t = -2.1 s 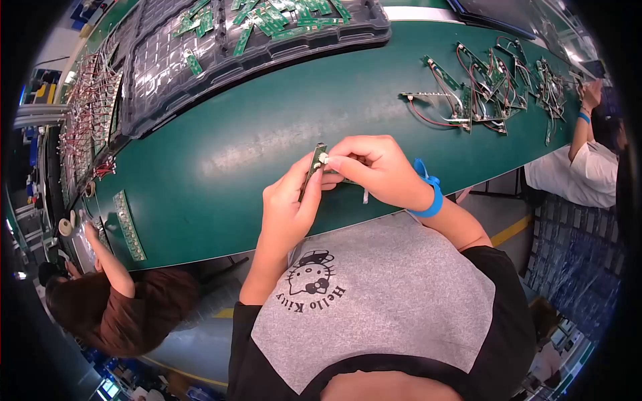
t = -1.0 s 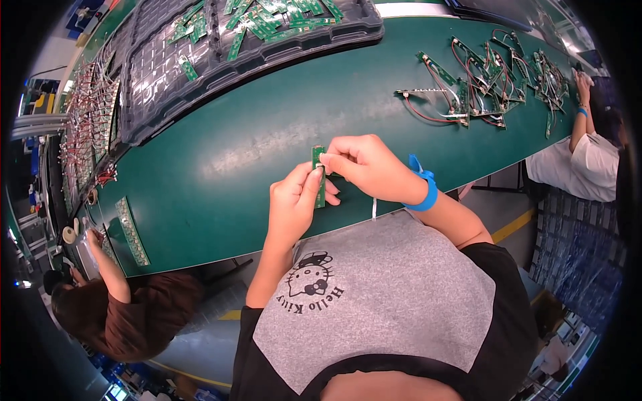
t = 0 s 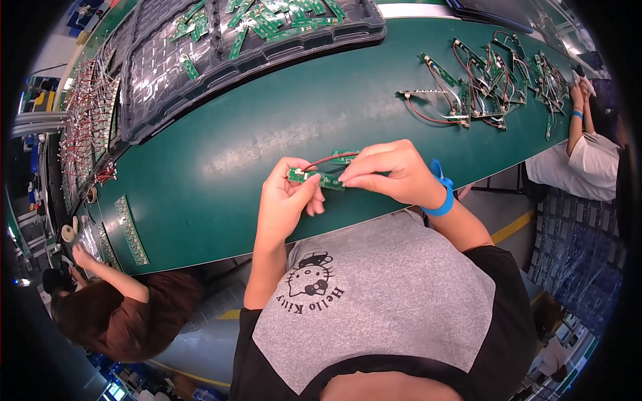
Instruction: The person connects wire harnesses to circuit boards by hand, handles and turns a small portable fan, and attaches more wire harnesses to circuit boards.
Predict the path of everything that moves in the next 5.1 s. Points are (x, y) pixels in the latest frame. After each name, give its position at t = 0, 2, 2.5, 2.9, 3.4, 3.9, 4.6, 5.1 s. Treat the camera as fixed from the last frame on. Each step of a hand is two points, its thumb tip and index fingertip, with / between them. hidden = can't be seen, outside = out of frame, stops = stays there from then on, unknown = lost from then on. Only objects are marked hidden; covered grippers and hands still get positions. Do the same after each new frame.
small narrow green circuit board: (317, 179) (332, 173) (333, 173) (334, 174) (333, 174) (333, 179) (440, 71) hidden
green circuit board with red wire and ribbon cable: (346, 157) (352, 131) (354, 131) (354, 132) (350, 134) (348, 138) (432, 67) hidden
left hand: (317, 178)/(313, 169) (323, 180)/(330, 164) (324, 180)/(331, 163) (324, 181)/(331, 165) (324, 180)/(330, 165) (330, 180)/(326, 172) (317, 163)/(320, 152) (321, 194)/(327, 183)
right hand: (355, 180)/(348, 174) (348, 171)/(352, 169) (349, 170)/(354, 168) (349, 171)/(355, 170) (346, 173)/(350, 171) (344, 180)/(350, 179) (447, 75)/(454, 60) (429, 94)/(435, 70)

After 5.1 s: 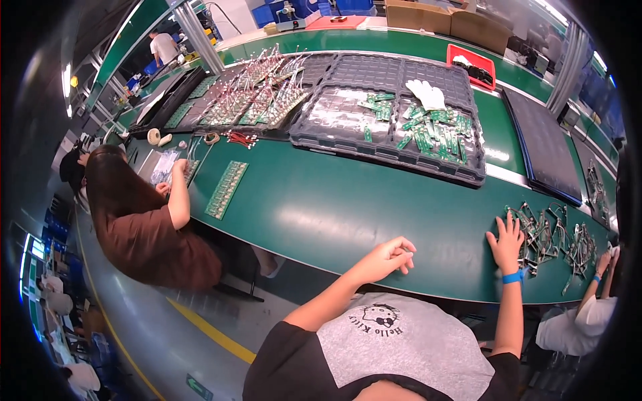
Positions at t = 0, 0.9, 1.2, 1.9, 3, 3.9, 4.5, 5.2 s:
circuit board panel with wire harnesses: (286, 106) (286, 106) (286, 106) (293, 102) (421, 130) (392, 209) (400, 206) (400, 214)
left hand: (409, 255)/(413, 252) (396, 265)/(400, 261) (379, 249)/(382, 246) (289, 114)/(285, 102) (406, 149)/(421, 135) (397, 189)/(402, 193) (415, 226)/(417, 254) (432, 229)/(426, 255)
right hand: (491, 235)/(501, 220) (480, 222)/(487, 205) (444, 184)/(449, 174) (417, 114)/(416, 106) (469, 134)/(442, 128) (430, 197)/(426, 220) (429, 224)/(438, 245) (450, 229)/(448, 251)

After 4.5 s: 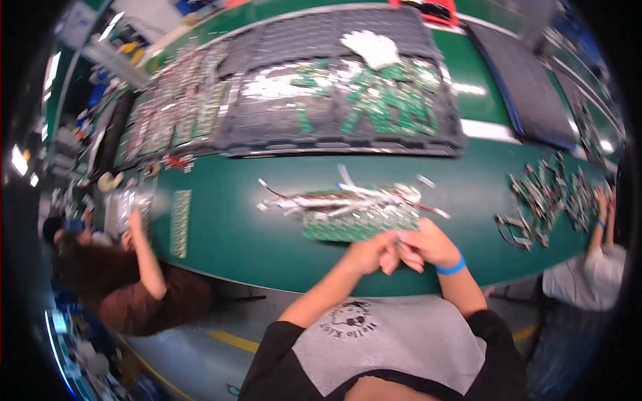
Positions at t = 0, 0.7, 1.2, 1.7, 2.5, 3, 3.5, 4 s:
circuit board panel with wire harnesses: (359, 216) (362, 224) (364, 228) (363, 222) (386, 224) (394, 227) (383, 220) (399, 234)
single green circuit board with wires: hidden (425, 220) (458, 193) stops
single green circuit board with wires: hidden hidden hidden (431, 183) (418, 169) stops
left hand: (386, 227)/(394, 258) (407, 229)/(403, 263) (407, 259)/(413, 263) (398, 242)/(389, 265) (415, 256)/(413, 264) (402, 245)/(405, 266) (413, 240)/(398, 269) (418, 253)/(417, 279)
right hand: (399, 231)/(415, 254) (428, 230)/(429, 253) (395, 241)/(390, 242) (427, 213)/(409, 225) (408, 242)/(402, 247) (419, 240)/(396, 222) (431, 239)/(409, 226) (432, 248)/(410, 235)

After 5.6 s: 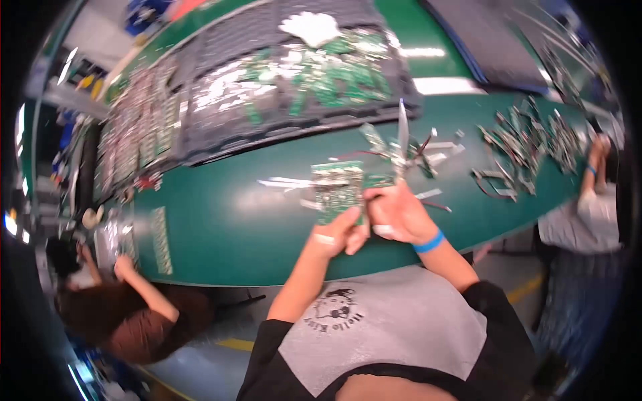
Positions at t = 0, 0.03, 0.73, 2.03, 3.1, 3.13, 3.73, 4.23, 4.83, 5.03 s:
circuit board panel with wire harnesses: (338, 190) (341, 192) (387, 180) hidden hidden hidden hidden hidden hidden hidden
circuit board panel with wire harnesses: (166, 125) (166, 125) (166, 125) (166, 125) (174, 140) (175, 145) (314, 179) (294, 175) (270, 223) (272, 229)
left hand: (351, 212)/(357, 239) (359, 209)/(364, 234) (396, 196)/(393, 223) (178, 149)/(180, 150) (141, 110)/(158, 111) (140, 117)/(159, 116) (299, 158)/(307, 159) (319, 262)/(319, 243) (304, 246)/(310, 215) (305, 244)/(322, 213)
right hand: (385, 194)/(371, 209) (391, 192)/(373, 207) (424, 175)/(405, 193) (399, 193)/(383, 200) (327, 240)/(320, 238) (326, 244)/(320, 242) (320, 194)/(341, 201) (368, 150)/(345, 153) (309, 239)/(317, 246) (315, 243)/(305, 236)

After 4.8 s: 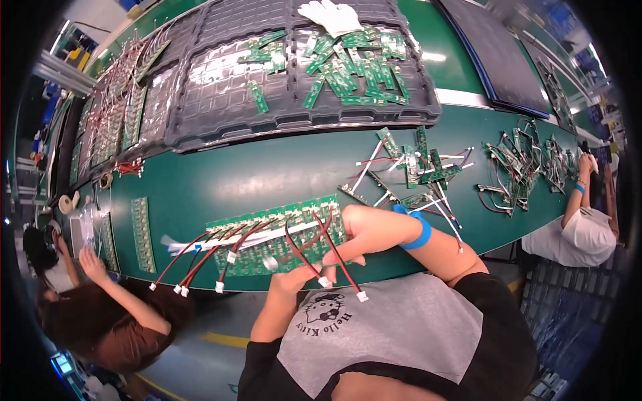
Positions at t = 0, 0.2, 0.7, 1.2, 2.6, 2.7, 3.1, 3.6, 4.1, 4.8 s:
circuit board panel with wire harnesses: (276, 239) (271, 249) (295, 202) (286, 211) (306, 203) (305, 206) (288, 202) (318, 200) (290, 209) (321, 205)
left hand: (317, 266)/(320, 230) (321, 266)/(335, 228) (360, 220)/(371, 241) (351, 211)/(365, 237) (356, 216)/(372, 221) (351, 213)/(366, 224) (361, 213)/(363, 229) (366, 224)/(365, 235) (345, 210)/(355, 228) (364, 220)/(360, 235)
right hand: (329, 262)/(333, 267) (333, 266)/(318, 255) (376, 219)/(347, 195) (401, 178)/(394, 198) (376, 230)/(353, 213) (384, 227)/(375, 231) (415, 172)/(390, 167) (386, 229)/(369, 195) (407, 198)/(391, 212) (376, 227)/(364, 195)

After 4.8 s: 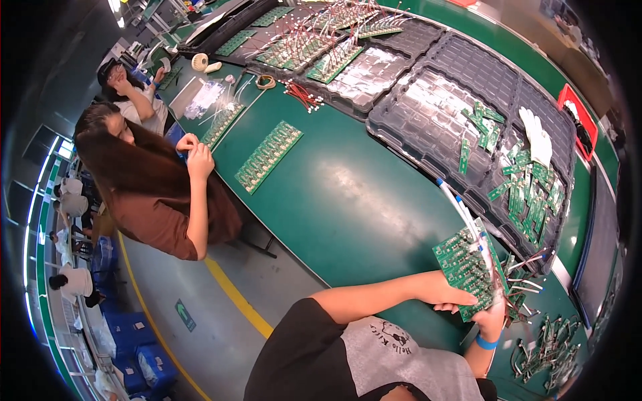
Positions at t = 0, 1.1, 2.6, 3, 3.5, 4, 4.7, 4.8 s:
circuit board panel with wire harnesses: (467, 271) (468, 275) (467, 291) (475, 287) (474, 283) (466, 260) (466, 280) (474, 276)
left hand: (475, 301)/(459, 308) (474, 296)/(455, 313) (467, 313)/(450, 319) (469, 314)/(451, 324) (469, 310)/(445, 324) (472, 290)/(451, 308) (468, 316)/(468, 317) (471, 310)/(470, 308)
right hand: (471, 311)/(477, 283) (475, 313)/(465, 319) (474, 317)/(478, 295) (461, 327)/(458, 318) (466, 331)/(457, 309) (531, 286)/(508, 306) (472, 301)/(470, 306) (476, 297)/(473, 300)

